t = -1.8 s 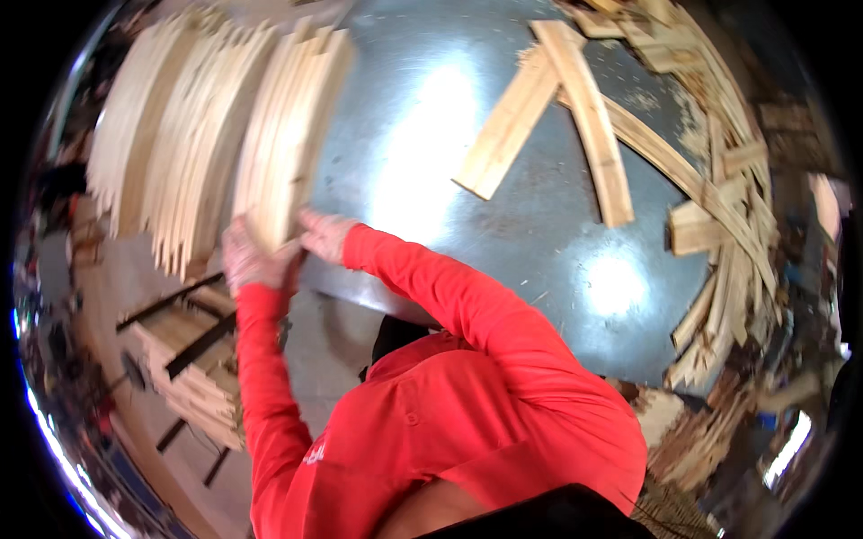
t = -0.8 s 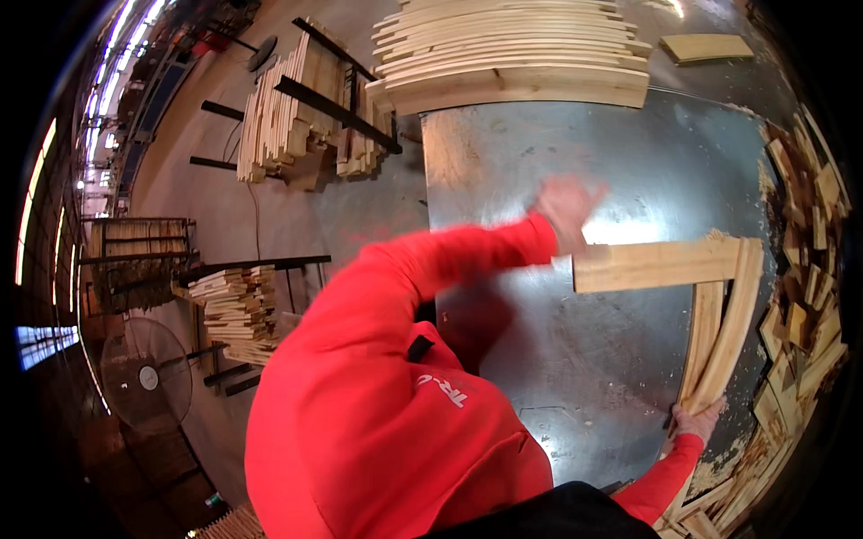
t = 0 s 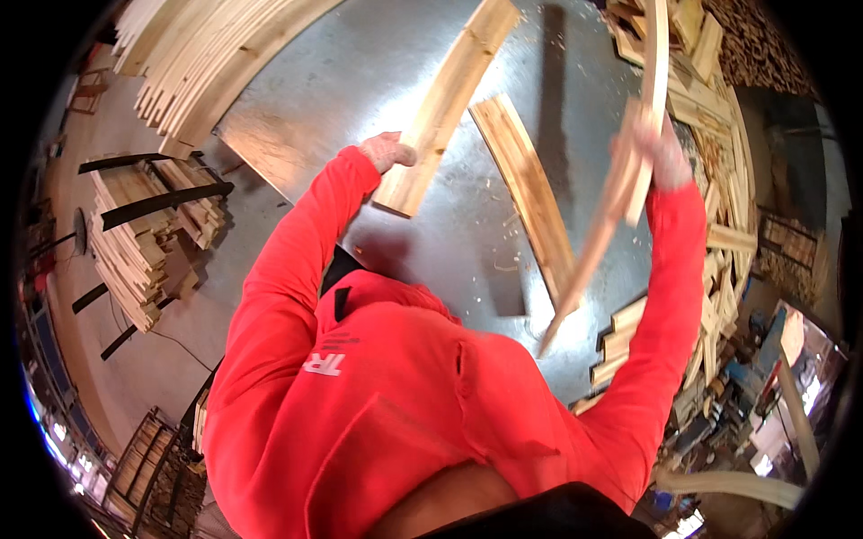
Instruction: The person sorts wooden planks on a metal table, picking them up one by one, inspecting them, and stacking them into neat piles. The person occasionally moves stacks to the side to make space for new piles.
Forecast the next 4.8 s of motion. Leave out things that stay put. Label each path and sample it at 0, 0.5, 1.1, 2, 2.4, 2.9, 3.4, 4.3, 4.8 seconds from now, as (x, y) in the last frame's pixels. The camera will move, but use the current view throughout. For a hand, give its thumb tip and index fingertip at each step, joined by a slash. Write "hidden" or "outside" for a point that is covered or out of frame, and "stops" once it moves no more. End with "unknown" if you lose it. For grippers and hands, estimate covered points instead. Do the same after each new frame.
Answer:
curved wooden plank: (653, 94) (511, 91) (417, 119) (324, 66) (299, 80) (270, 78) (282, 78) hidden hidden
curved wooden plank: (452, 101) (452, 171) (394, 111) (308, 61) (290, 71) (262, 68) (262, 68) hidden hidden
curved wooden plank: (529, 193) (529, 193) (527, 185) (342, 64) (311, 93) (280, 97) (294, 77) hidden hidden
reddish wooden plank: hidden hidden hidden hidden hidden (214, 60) (482, 49) (548, 412) (506, 481)
left hand: (413, 156)/(418, 146) (453, 220)/(436, 194) (411, 158)/(382, 145) (228, 142)/(226, 135) (167, 150)/(182, 147) (151, 154)/(169, 144) (297, 126)/(278, 88) (376, 98)/(377, 51) (597, 237)/(597, 212)
right hand: (622, 124)/(626, 103) (521, 95)/(498, 104) (512, 207)/(539, 195) (263, 120)/(307, 95) outside outside (436, 196)/(452, 201) (472, 389)/(470, 388) (486, 465)/(476, 465)

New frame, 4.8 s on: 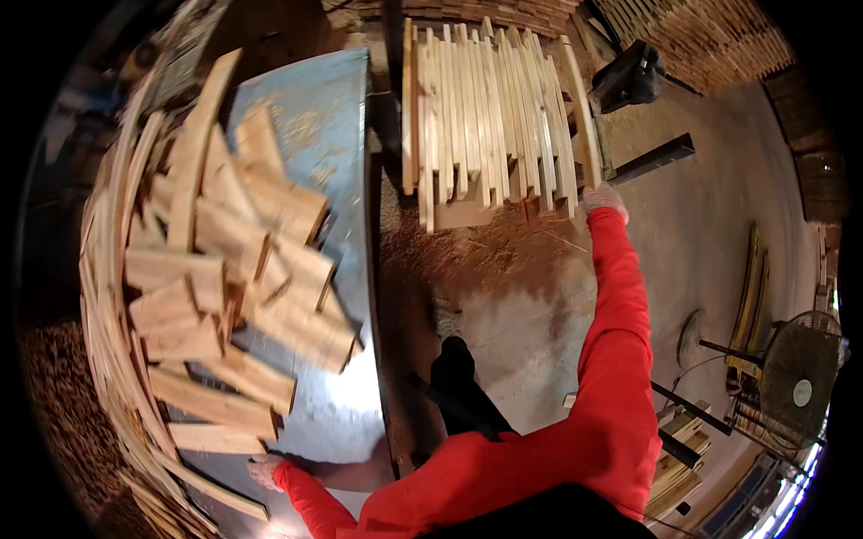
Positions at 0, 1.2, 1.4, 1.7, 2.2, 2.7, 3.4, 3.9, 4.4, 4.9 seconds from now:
curved wooden plank: (216, 438) (216, 438) outside (256, 529) (318, 535) outside (317, 534) outside outside outside
curved wooden plank: (216, 488) (216, 488) (216, 488) (236, 520) outside outside (306, 537) outside outside outside
curved wooden plank: hidden (193, 400) (193, 400) (193, 400) (193, 400) (273, 423) (329, 494) (315, 512) (335, 517) (335, 516)
curved wooden plank: hidden hidden hidden hidden (217, 472) (217, 472) (217, 472) (291, 524) (310, 526) (310, 525)
curved wooden plank: hidden hidden hidden hidden hidden hidden (155, 432) (155, 432) (191, 468) (281, 536)
left hand: (253, 457)/(250, 468) (275, 519)/outside outside (284, 530)/outside outside outside (353, 538)/outside outside (347, 534)/outside (353, 531)/outside
right hand: (579, 184)/(591, 189) (318, 243)/(295, 213) (213, 434)/(187, 418) (264, 513)/(227, 503) outside (248, 511)/(245, 525) (264, 525)/(243, 511) outside/(309, 523) (219, 471)/(190, 459) (229, 499)/(210, 489)

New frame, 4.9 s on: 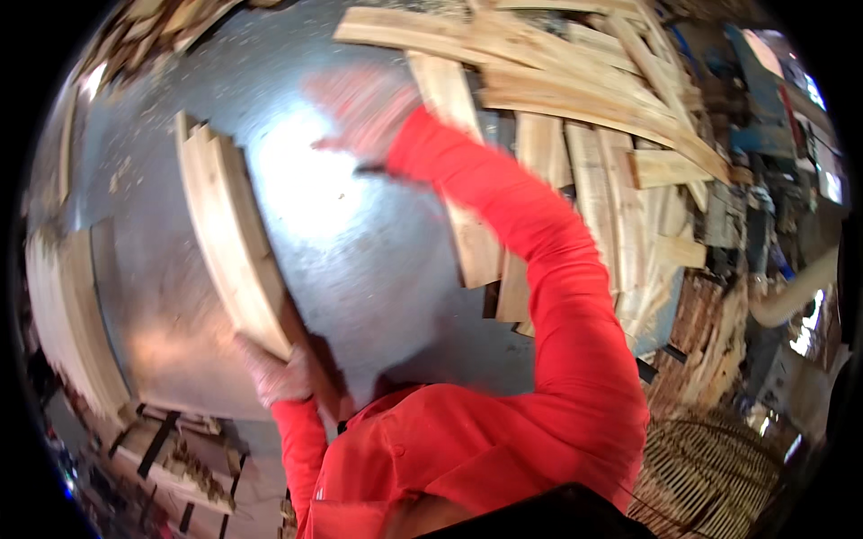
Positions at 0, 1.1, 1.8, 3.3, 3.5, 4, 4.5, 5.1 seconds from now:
curved wooden plank: (213, 256) (206, 291) (199, 274) (254, 322) (221, 276) (205, 262) (213, 270) (247, 273)
curved wooden plank: (225, 256) (229, 263) (199, 249) (240, 277) (236, 245) (228, 232) (211, 230) (223, 226)
curved wooden plank: (236, 253) (246, 248) (204, 236) (238, 256) (248, 230) (245, 217) (215, 212) (216, 205)
curved wooden plank: (247, 251) (249, 262) (216, 245) (257, 271) (254, 242) (248, 231) (230, 231) (237, 220)
curved wooden plank: (260, 248) (245, 293) (237, 272) (297, 314) (259, 274) (242, 268) (257, 285) (300, 279)
curved wooden plank: (438, 36) (312, 253) (237, 249) (286, 278) (272, 251) (261, 248) (255, 253) (271, 237)
wooden plank with split end: hidden (522, 208) (589, 270) (447, 177) (424, 150) (451, 264) (534, 346) (643, 411)
left hand: (292, 348)/(233, 337) (278, 341)/(215, 329) (243, 339)/(195, 321) (312, 359)/(252, 349) (297, 351)/(233, 332) (265, 329)/(211, 306) (253, 319)/(199, 295) (284, 305)/(227, 294)
right hand: (324, 142)/(332, 91) (296, 215)/(322, 207) (565, 338)/(577, 326) (544, 177)/(573, 130) (406, 152)/(451, 97) (474, 250)/(443, 227) (508, 420)/(508, 378) (612, 415)/(607, 412)

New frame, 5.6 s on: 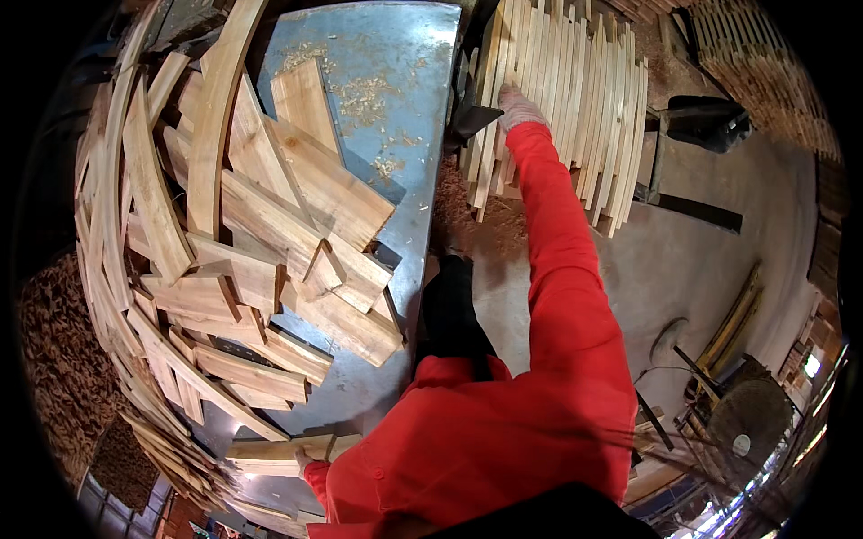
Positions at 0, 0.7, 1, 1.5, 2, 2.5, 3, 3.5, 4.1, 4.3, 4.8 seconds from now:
curved wooden plank: (283, 468) (300, 475) (289, 486) (282, 483) (295, 492) (306, 492) (318, 500) (327, 505) (350, 534) outside hidden
curved wooden plank: (283, 462) (300, 470) (289, 481) (282, 478) (294, 487) (306, 487) (316, 495) (326, 501) (351, 532) outside hidden
curved wooden plank: (283, 457) (299, 466) (289, 477) (283, 474) (293, 483) (305, 483) (314, 490) (324, 498) (351, 529) (350, 538) hidden
curved wooden plank: (283, 451) (299, 461) (288, 474) (283, 470) (292, 480) (305, 480) (312, 489) (322, 498) (351, 526) (351, 536) hidden
curved wooden plank: (283, 447) (298, 456) (288, 469) (283, 466) (291, 476) (304, 477) (310, 485) (320, 496) (351, 524) (351, 534) hidden
curved wooden plank: (283, 442) (296, 450) (287, 465) (283, 462) (290, 472) (303, 473) (308, 481) (318, 493) (352, 522) (351, 531) hidden
curved wooden plank: hidden (223, 389) (267, 429) (282, 456) (289, 468) (302, 469) (307, 478) (314, 490) (352, 520) (351, 529) hidden
curved wooden plank: hidden (203, 420) (203, 420) (194, 386) (266, 426) (300, 478) (304, 484) (312, 496) (352, 517) (351, 526) hidden
curved wooden plank: hidden hidden hidden hidden hidden hidden (270, 485) (270, 485) (270, 485) (257, 443) (277, 425)
curved wooden plank with dark streak: hidden hidden hidden hidden hidden hidden hidden hidden hidden (186, 422) (221, 438)
left hand: (305, 450)/(311, 472) (345, 449)/(333, 469) (335, 459)/(325, 470) (345, 462)/(325, 479) (339, 462)/(324, 476) (339, 467)/(324, 481) (341, 490)/(335, 479) (342, 499)/(344, 489) (385, 522)/(383, 531) (361, 506)/(355, 515) (338, 447)/(316, 454)
right hand: (490, 100)/(491, 90) (229, 389)/(190, 360) (297, 437)/(266, 412) (210, 355)/(181, 355) (273, 412)/(264, 394) (308, 437)/(313, 426) (330, 474)/(317, 462) (332, 487)/(309, 472) (330, 504)/(315, 497) (265, 427)/(248, 413) (252, 407)/(240, 402)

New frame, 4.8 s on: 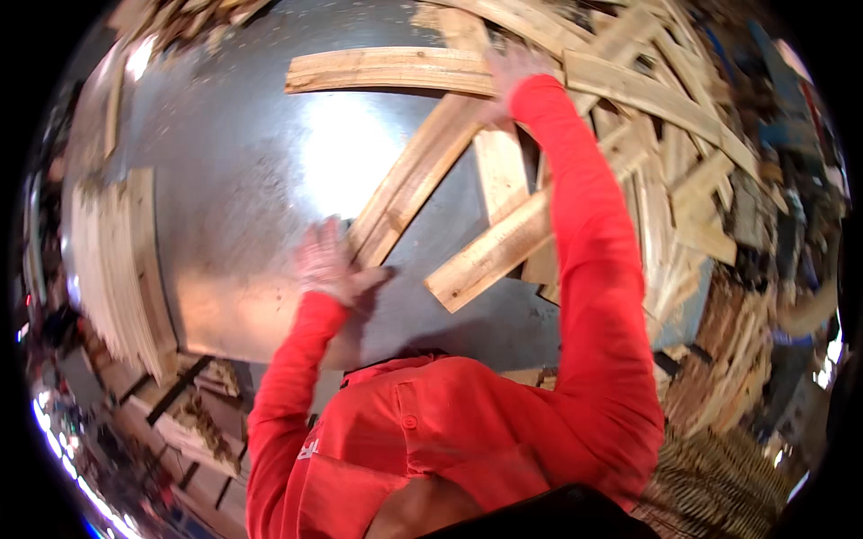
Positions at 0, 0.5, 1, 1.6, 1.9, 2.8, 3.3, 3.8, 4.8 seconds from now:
curved wooden plank: (415, 175) (420, 205) (400, 214) (394, 216) (376, 210) (374, 243) (368, 168) (354, 177) (324, 199)
curved wooden plank with dark streak: (425, 70) (408, 120) (323, 216) (228, 226) stops
curved wooden plank: hidden (572, 151) (522, 160) (470, 228) (395, 209) (378, 167) (370, 148) (359, 164) (336, 199)
curved wooden plank: hidden hidden (408, 139) (408, 139) (408, 139) (357, 288) (287, 199) (320, 205) (353, 212)
curved wooden plank: hidden hidden hidden (516, 46) (516, 46) (511, 33) (509, 28) (378, 204) (365, 203)
curved wooden plank: hidden hidden hidden hidden hidden hidden hidden (530, 142) (515, 112)
left hand: (382, 273)/(333, 223) (368, 295)/(350, 264) (354, 254)/(346, 238) (392, 301)/(359, 260) (385, 290)/(386, 272) (367, 268)/(367, 259) (363, 286)/(372, 269) (364, 269)/(376, 262) (375, 283)/(313, 259)
right hand: (450, 139)/(450, 115) (439, 241)/(474, 177) (449, 194)/(519, 167) (425, 288)/(483, 244) (415, 272)/(419, 210) (373, 135)/(397, 124) (486, 52)/(458, 11) (418, 217)/(431, 172) (522, 129)/(492, 85)

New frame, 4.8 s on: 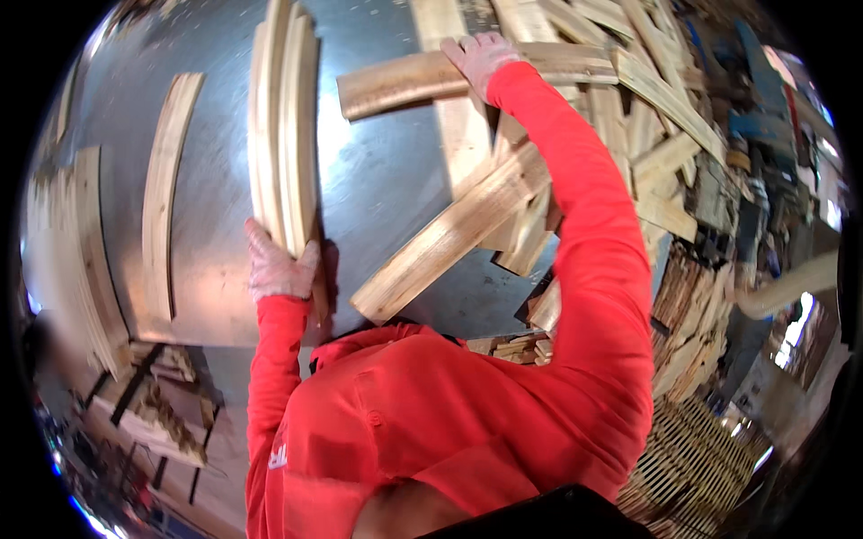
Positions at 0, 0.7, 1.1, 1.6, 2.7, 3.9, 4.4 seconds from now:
curved wooden plank: (262, 155) (266, 167) (273, 147) (277, 166) (258, 145) (292, 195) (306, 172)
knotty wooden plank: (458, 229) (474, 243) (385, 183) (131, 233) (151, 223) stops
curved wooden plank: (274, 155) (279, 166) (283, 147) (288, 164) (276, 153) (310, 189) (321, 167)
curved wooden plank: (287, 155) (253, 211) (253, 206) (142, 302) (221, 219) (220, 303) (239, 259)
curved wooden plank: (303, 155) (288, 181) (286, 168) (187, 254) (276, 177) (272, 248) (279, 223)
curved wooden plank: (472, 71) (307, 172) (305, 153) (285, 176) (302, 167) (338, 191) (340, 174)
curved wooden plank: hidden (583, 85) (583, 85) (583, 85) (322, 171) (338, 201) (336, 184)
left hand: (312, 245)/(248, 221) (313, 243)/(258, 210) (314, 242)/(261, 203) (326, 244)/(280, 204) (305, 237)/(244, 211) (266, 250)/(295, 214) (292, 193)/(282, 169)
right hand: (477, 89)/(450, 44) (475, 241)/(438, 224) (404, 130)/(354, 165) (170, 180)/(127, 203) (310, 36)/(329, 46) (359, 169)/(348, 155) (334, 198)/(343, 153)

